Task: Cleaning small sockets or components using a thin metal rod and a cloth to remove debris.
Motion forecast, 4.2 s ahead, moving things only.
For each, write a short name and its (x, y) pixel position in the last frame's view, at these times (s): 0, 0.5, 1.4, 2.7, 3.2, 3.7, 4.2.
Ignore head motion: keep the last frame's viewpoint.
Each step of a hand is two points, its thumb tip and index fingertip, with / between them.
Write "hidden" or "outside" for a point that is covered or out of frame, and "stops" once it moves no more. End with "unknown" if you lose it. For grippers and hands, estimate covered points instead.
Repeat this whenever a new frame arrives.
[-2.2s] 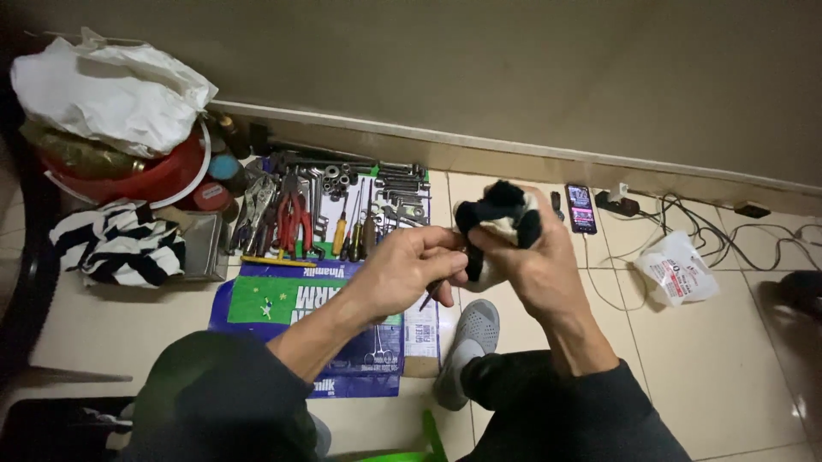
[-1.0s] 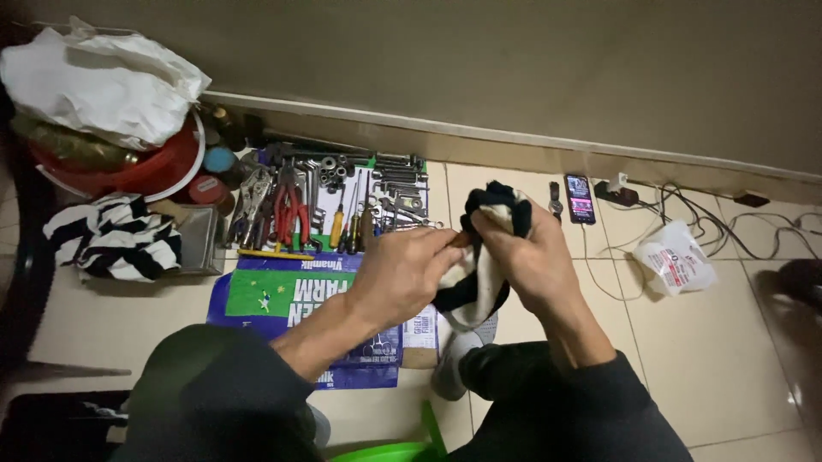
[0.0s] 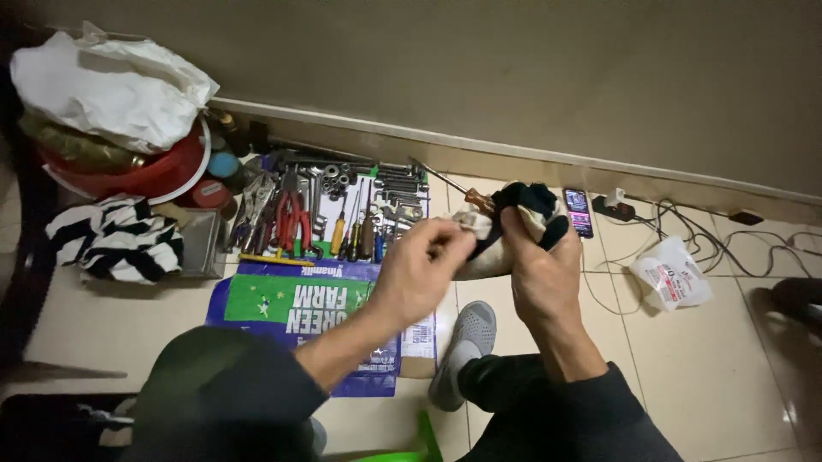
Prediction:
black and cream striped cloth: (516, 223) (497, 248) (520, 216) (567, 205) (545, 212) (527, 217) (518, 225)
amber-handled screwdriver: (473, 196) (423, 204) (497, 223) (494, 242) (502, 245) (489, 254) (489, 255)
left hand: (480, 244)/(466, 243) (425, 197)/(439, 202) (468, 236)/(473, 236) (473, 271)/(475, 266) (479, 264)/(487, 274) (486, 277)/(480, 268) (469, 261)/(485, 279)
right hand: (505, 215)/(510, 198) (504, 228)/(504, 217) (497, 239)/(502, 208) (590, 192)/(593, 188) (575, 195)/(567, 184) (550, 205)/(548, 192) (530, 212)/(528, 204)

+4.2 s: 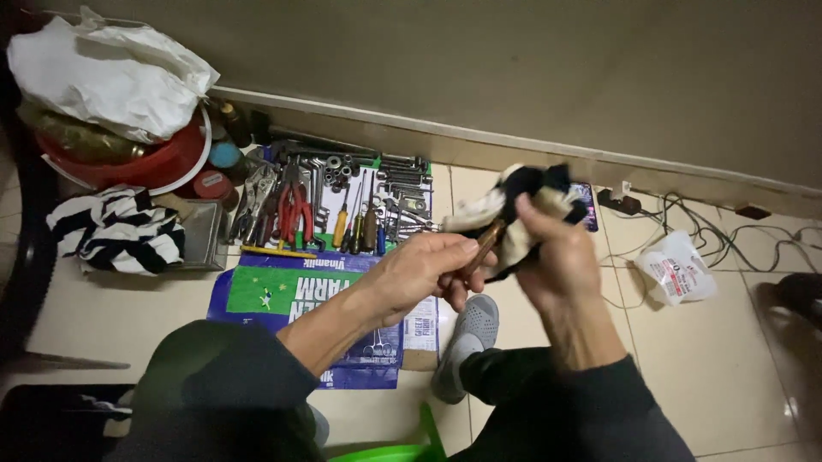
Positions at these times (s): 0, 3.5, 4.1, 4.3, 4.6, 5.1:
black and cream striped cloth: (520, 209) (557, 224) (512, 211) (513, 215) (526, 211) (551, 205)
amber-handled screwdriver: (491, 239) (355, 220) stops
slim clear-handled screwdriver: hidden (380, 273) (481, 227) (496, 231) (499, 229) (513, 235)
left hand: (471, 245)/(487, 264) (382, 285)/(377, 295) (474, 259)/(462, 238) (486, 252)/(487, 248) (487, 257)/(482, 248) (485, 264)/(493, 270)
right hand: (533, 196)/(531, 188) (575, 232)/(575, 192) (551, 195)/(521, 180) (515, 210)/(518, 196) (530, 193)/(541, 188) (573, 183)/(583, 182)

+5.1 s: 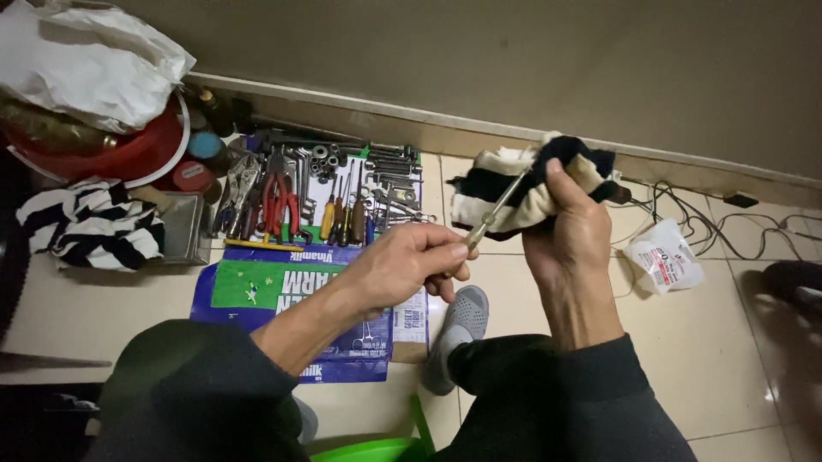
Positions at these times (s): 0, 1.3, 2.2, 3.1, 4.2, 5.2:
black and cream striped cloth: (529, 184) (505, 184) (499, 205) (471, 214) (477, 232) (477, 253)
slim clear-handled screwdriver: (491, 216) (474, 213) (483, 198) (455, 172) (422, 189) (374, 168)
left hand: (461, 246)/(471, 252) (462, 246)/(453, 230) (464, 240)/(456, 233) (444, 233)/(442, 216) (427, 183)/(430, 187) (365, 147)/(369, 153)
right hand: (551, 161)/(561, 159) (526, 166)/(527, 156) (477, 201)/(488, 180) (451, 219)/(457, 199) (455, 250)/(460, 222) (476, 274)/(465, 213)

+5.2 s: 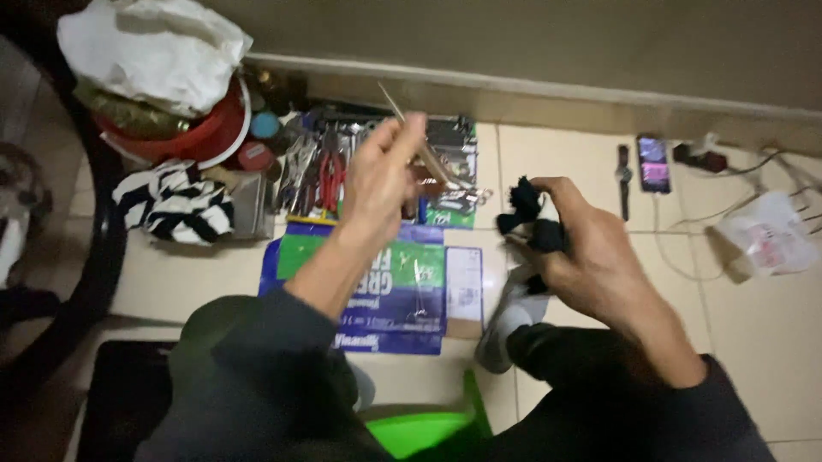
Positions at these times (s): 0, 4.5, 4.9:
black and cream striped cloth: (533, 234) (631, 212) (612, 131)
blue-handled screwdriver: hidden (462, 197) (520, 122)
left hand: (412, 123)/(417, 130) (469, 210)/(467, 217) (520, 155)/(501, 162)
right hand: (532, 256)/(520, 190) (665, 199)/(676, 200) (705, 82)/(624, 96)

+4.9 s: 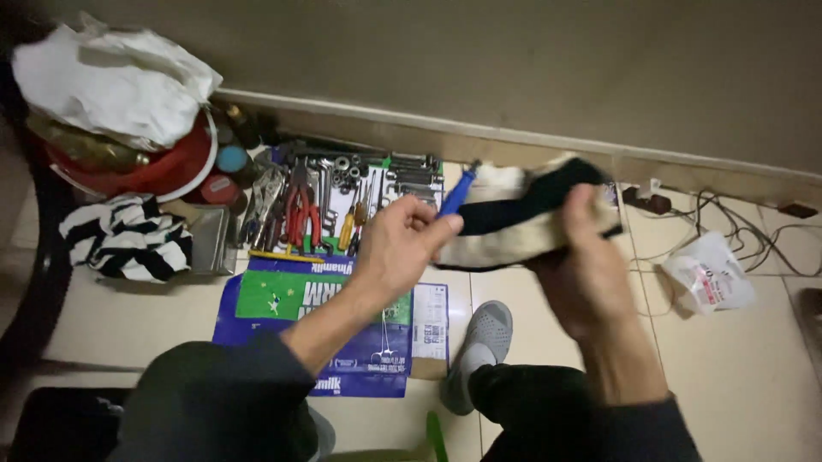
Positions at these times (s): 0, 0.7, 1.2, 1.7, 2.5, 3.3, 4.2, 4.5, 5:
black and cream striped cloth: (527, 216) (511, 211) (514, 212) (548, 215) (565, 214) (547, 216) (511, 214) (501, 219) (513, 217)
blue-handled screwdriver: (459, 191) (476, 229) (476, 233) (495, 239) (503, 242) (488, 239) (468, 254) (461, 241) (468, 222)
left hand: (454, 226)/(440, 229) (474, 257)/(456, 270) (469, 245)/(475, 259) (475, 261)/(481, 269) (476, 248)/(488, 272) (476, 266)/(472, 258) (465, 241)/(471, 257) (465, 262)/(450, 249) (466, 237)/(477, 248)
right hand: (590, 190)/(538, 184) (507, 207)/(515, 199) (487, 212)/(503, 202) (531, 201)/(548, 187) (565, 194)/(584, 183) (528, 203)/(549, 186) (482, 225)/(488, 212) (478, 220)/(488, 205) (504, 211)/(499, 204)

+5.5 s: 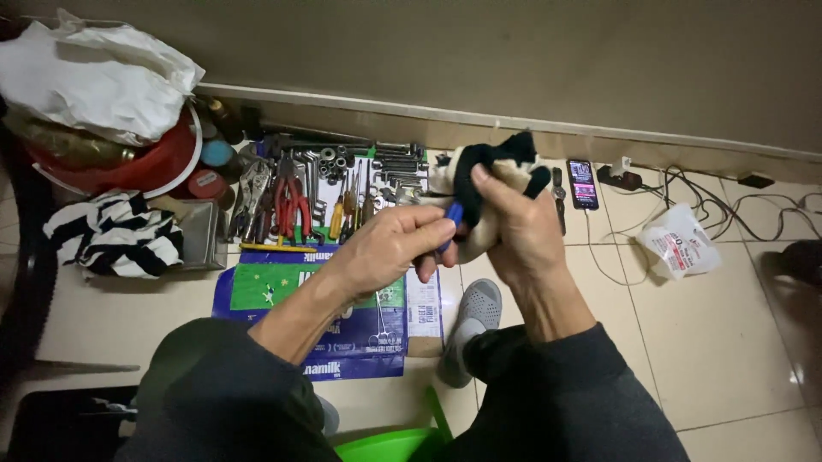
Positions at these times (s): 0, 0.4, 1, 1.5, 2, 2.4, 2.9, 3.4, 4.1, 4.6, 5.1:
black and cream striped cloth: (488, 184) (498, 196) (475, 210) (508, 199) (512, 199) (511, 198) (535, 185) (474, 189) (504, 189) (504, 198) (478, 216)
blue-handled screwdriver: (456, 210) (464, 206) (448, 207) (469, 210) (467, 207) (460, 201) (473, 222) (439, 209) (461, 219) (453, 198) (442, 204)
left hand: (451, 220)/(459, 244) (453, 228)/(460, 248) (453, 223)/(453, 216) (458, 237)/(465, 245) (459, 238)/(461, 230) (457, 233)/(453, 226) (461, 244)/(466, 246) (453, 227)/(438, 215) (455, 234)/(464, 239) (456, 229)/(446, 220) (438, 200)/(433, 185)
right hand: (480, 169)/(482, 159) (493, 170)/(500, 157) (457, 187)/(461, 193) (483, 176)/(499, 166) (498, 173)/(512, 158) (517, 169)/(512, 153) (550, 151)/(548, 147) (456, 190)/(447, 185) (483, 185)/(484, 179) (485, 172)/(478, 191) (453, 227)/(453, 218)

